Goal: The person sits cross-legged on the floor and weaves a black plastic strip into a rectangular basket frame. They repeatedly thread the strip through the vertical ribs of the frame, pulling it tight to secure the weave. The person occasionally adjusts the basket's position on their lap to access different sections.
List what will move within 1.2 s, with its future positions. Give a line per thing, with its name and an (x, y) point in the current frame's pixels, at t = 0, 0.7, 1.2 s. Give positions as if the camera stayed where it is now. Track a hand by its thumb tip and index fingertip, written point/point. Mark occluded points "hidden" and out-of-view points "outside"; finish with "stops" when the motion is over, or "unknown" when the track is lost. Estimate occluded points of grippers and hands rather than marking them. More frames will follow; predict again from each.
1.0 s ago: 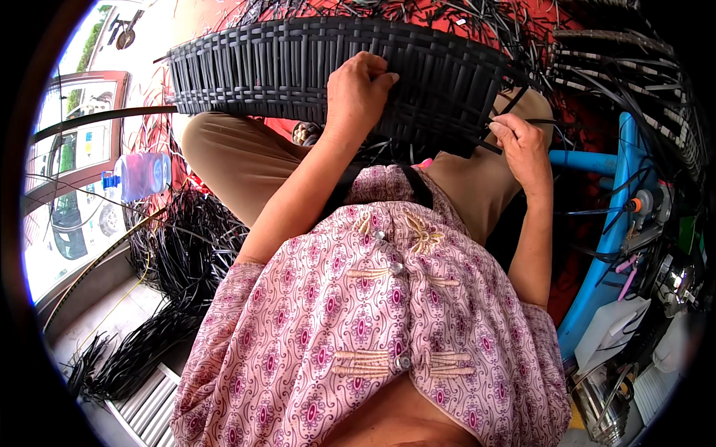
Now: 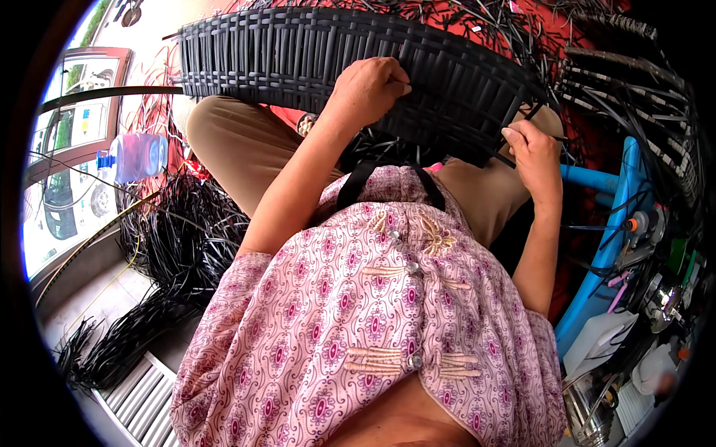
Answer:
black plastic weaving strip: (505, 131) (519, 143) (519, 143)
left hand: (405, 88)/(398, 78) (387, 70)/(379, 66) (391, 73)/(375, 66)
right hand: (506, 130)/(510, 132) (526, 149)/(526, 149) (525, 148)/(526, 148)

